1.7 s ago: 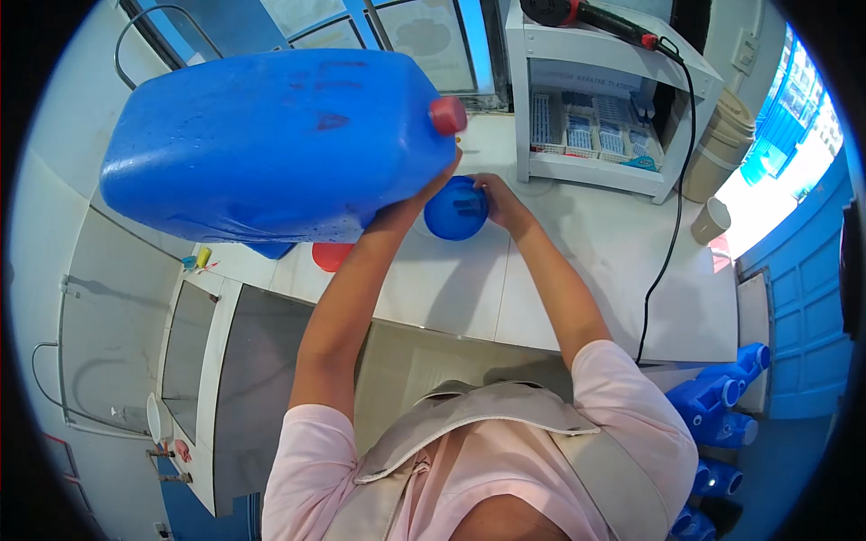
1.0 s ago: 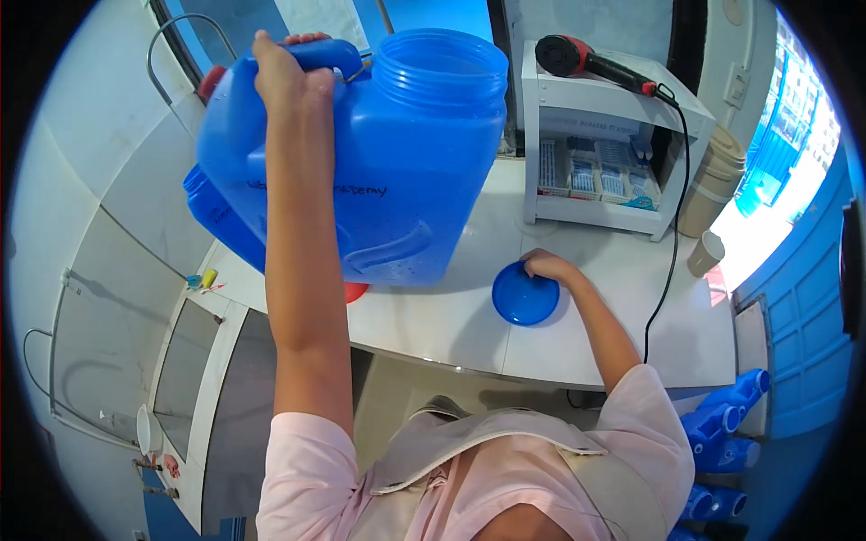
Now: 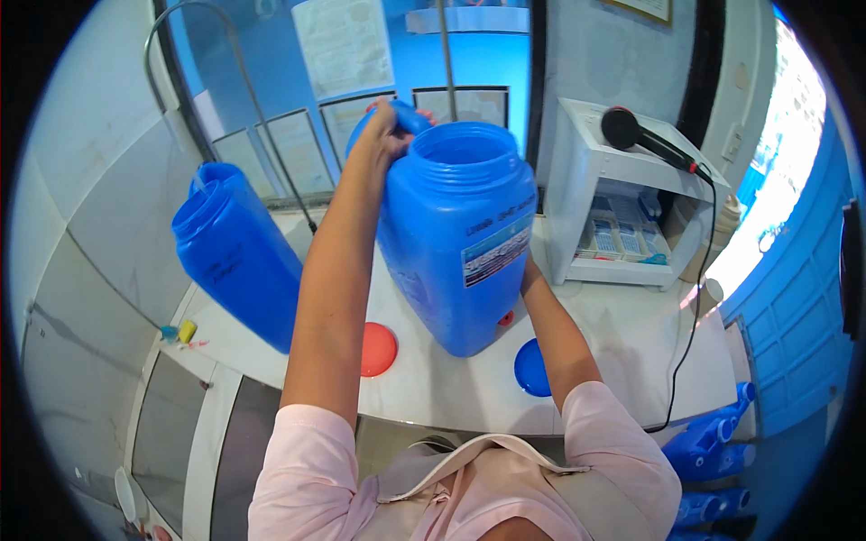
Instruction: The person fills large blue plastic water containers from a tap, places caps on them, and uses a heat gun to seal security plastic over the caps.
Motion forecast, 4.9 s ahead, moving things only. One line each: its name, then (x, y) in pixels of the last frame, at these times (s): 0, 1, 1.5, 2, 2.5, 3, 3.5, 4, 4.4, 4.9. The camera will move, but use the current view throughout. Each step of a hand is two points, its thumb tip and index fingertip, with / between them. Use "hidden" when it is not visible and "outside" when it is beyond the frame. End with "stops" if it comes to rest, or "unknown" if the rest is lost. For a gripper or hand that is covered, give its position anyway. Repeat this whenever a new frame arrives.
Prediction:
red and black heat gun: (643, 138) (643, 138) (643, 138) (643, 138) (643, 138) (643, 138) (639, 130) (612, 114) (748, 155) (658, 326)
printed plastic seal sleeve: hidden hidden hidden (603, 231) (548, 340) (538, 358) (510, 321) (500, 313) stops
left hand: (379, 95)/(420, 111) (408, 324)/(411, 317) (476, 366)/(479, 361) (542, 336)/(545, 333) (545, 338)/(543, 341) (528, 360)/(525, 361) (517, 333)/(515, 328) (508, 326)/(507, 324) (514, 326)/(513, 323) (503, 326)/(496, 317)
right hand: (504, 229)/(484, 227) (490, 190)/(464, 194) (605, 243)/(599, 239) (606, 231)/(606, 228) (561, 330)/(551, 328) (540, 349)/(536, 355) (654, 138)/(658, 120) (628, 135)/(631, 130) (751, 173)/(734, 177) (664, 366)/(651, 358)

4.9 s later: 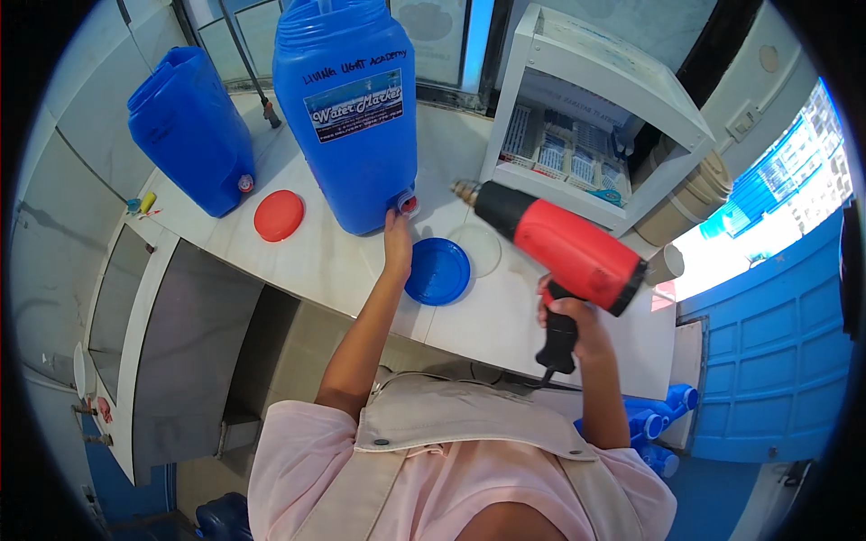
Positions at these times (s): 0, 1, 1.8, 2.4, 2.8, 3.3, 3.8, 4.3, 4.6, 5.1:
blue round lid: (437, 270) (437, 270) (437, 270) (437, 270) (437, 270) (422, 262) (431, 241) stops
clear plastic inner lid: (476, 250) (476, 250) (476, 250) (476, 250) (476, 250) (491, 231) (411, 243) hidden hidden hidden
red and black heat gun: (566, 254) (502, 235) (687, 93) (606, 40) (620, 50) (620, 50) (620, 50) hidden hidden hidden
left hand: (404, 213)/(406, 205) (395, 206)/(404, 199) (349, 250)/(364, 245) (375, 257)/(384, 251) (429, 310)/(429, 294) (411, 298)/(415, 289) (291, 310)/(291, 296) (250, 480)/(248, 476) outside outside
right hand: (557, 304)/(546, 290) (493, 265)/(490, 261) (657, 146)/(651, 144) (614, 53)/(619, 44) (504, 216)/(504, 206) (482, 223)/(482, 214) (382, 262)/(388, 245) (228, 399)/(223, 392) (241, 498)/(236, 495) outside

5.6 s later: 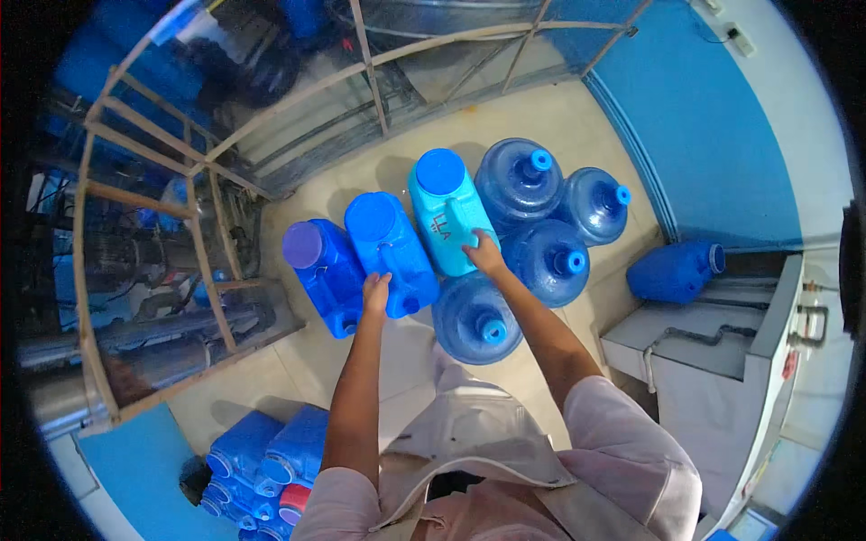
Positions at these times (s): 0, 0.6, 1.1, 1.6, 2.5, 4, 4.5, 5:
turquoise water container with blue lid: (451, 216) (495, 200) (760, 486) hidden (774, 494) (763, 513) stops
blue water container with blue lid: (391, 254) (368, 249) (598, 385) (788, 478) (794, 464) (788, 471) stops
dark blue water container with purple lid: (327, 275) (327, 275) (327, 275) (327, 275) (327, 275) (327, 275) (339, 274) (345, 308)
left hand: (386, 274)/(380, 271) (370, 262)/(352, 250) unknown
right hand: (460, 248)/(469, 234) (527, 217)/(546, 196) unknown

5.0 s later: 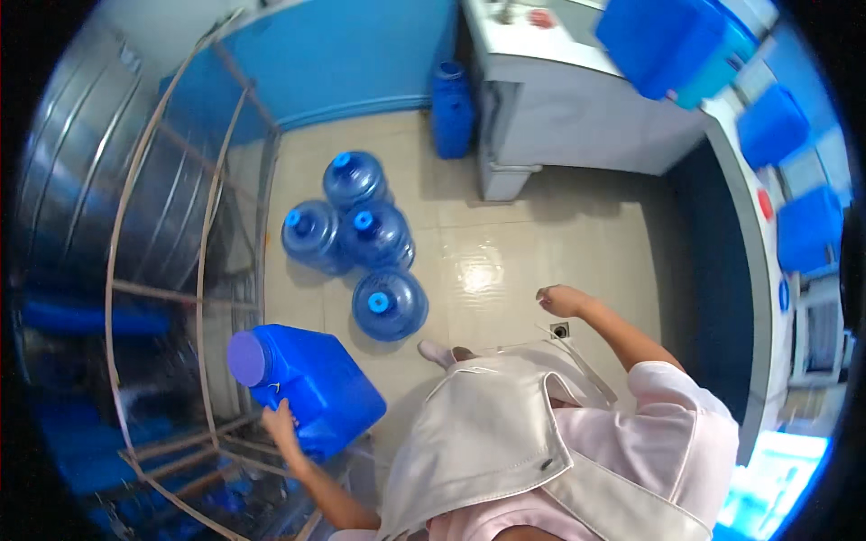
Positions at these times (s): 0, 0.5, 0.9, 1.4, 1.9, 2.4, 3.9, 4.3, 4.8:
dark blue water container with purple lid: (309, 388) (514, 125) (645, 44) (626, 7) stops
left hand: (285, 398)/(283, 403) (491, 69)/(515, 38) outside outside outside (721, 71)/(733, 75) (774, 165)/(772, 157) (739, 153)/(737, 152) (667, 99)/(658, 93)
right hand: (544, 302)/(541, 299) (624, 260)/(620, 244) (657, 156)/(662, 136) (629, 73)/(642, 76) (646, 94)/(638, 92) (710, 145)/(705, 142) (768, 221)/(764, 218) (742, 166)/(739, 164) (690, 103)/(693, 103)

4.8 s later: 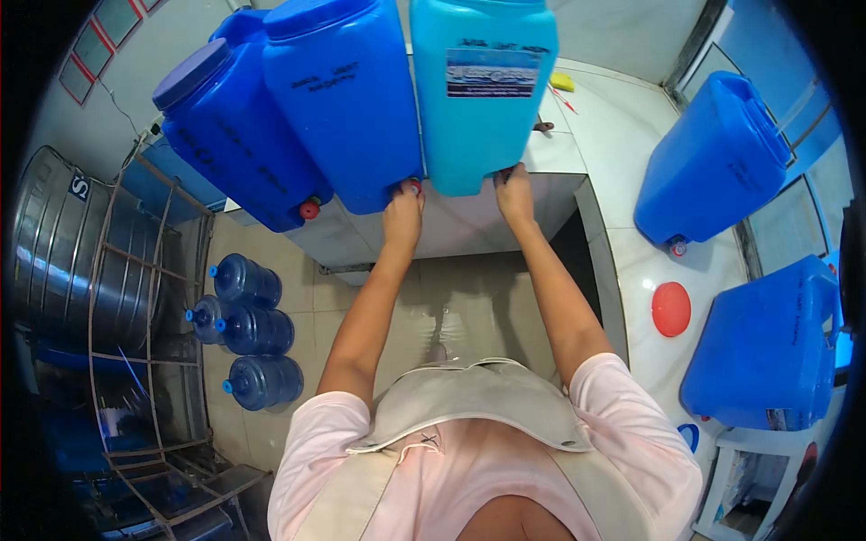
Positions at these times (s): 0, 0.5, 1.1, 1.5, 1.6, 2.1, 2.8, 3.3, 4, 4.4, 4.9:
printed plastic seal sleeve: hidden hidden hidden hidden hidden hidden (750, 472) (696, 446) (585, 309) (493, 174) (504, 173)
left hand: (420, 193)/(405, 190) (356, 222)/(346, 220) (333, 221)/(316, 211) (576, 332)/(578, 325) (622, 365)/(623, 360) (680, 460)/(678, 458) (689, 450)/(685, 447) (699, 438)/(696, 436) (578, 299)/(576, 302) (502, 187)/(498, 179) (510, 184)/(510, 183)
right hand: (495, 173)/(510, 169) (508, 199)/(523, 191) (519, 250)/(528, 239) (647, 379)/(646, 366) (675, 428)/(673, 416) (729, 477)/(731, 473) (747, 467)/(745, 466) (695, 449)/(700, 434) (620, 340)/(608, 331) (600, 333)/(593, 323) (592, 332)/(585, 323)

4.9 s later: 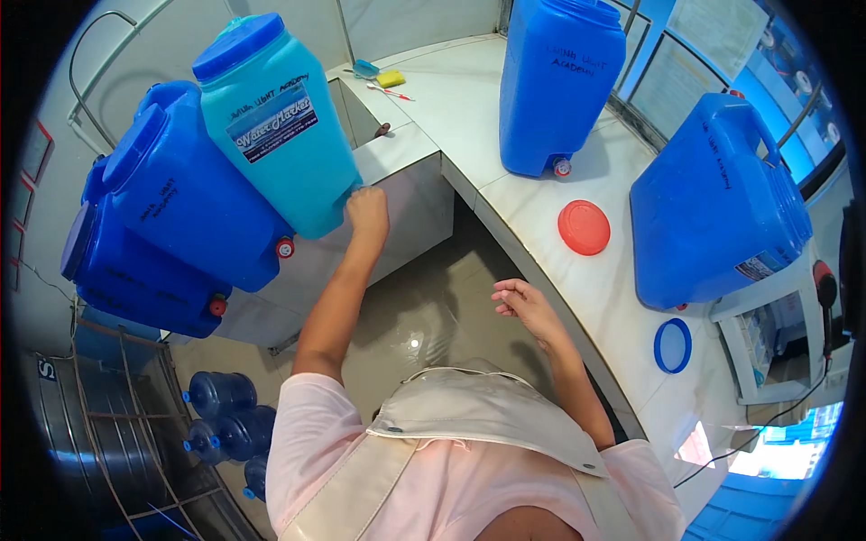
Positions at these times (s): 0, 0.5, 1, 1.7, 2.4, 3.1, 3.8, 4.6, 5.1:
printed plastic seal sleeve: hidden hidden hidden hidden (753, 324) (485, 265) (448, 190) (294, 280) (281, 254)
left hand: (371, 198)/(372, 196) (375, 214)/(371, 202) (402, 212)/(390, 191) (627, 274)/(624, 251) (675, 323)/(672, 316) (482, 274)/(480, 276) (442, 193)/(433, 196) (292, 283)/(291, 290) (284, 258)/(281, 259)
right hand: (504, 292)/(495, 288) (433, 248)/(430, 248) (490, 271)/(483, 267) (721, 336)/(718, 330) (748, 336)/(746, 330) (574, 223)/(565, 215) (587, 99)/(590, 95) (587, 113)/(605, 104) (583, 118)/(600, 106)

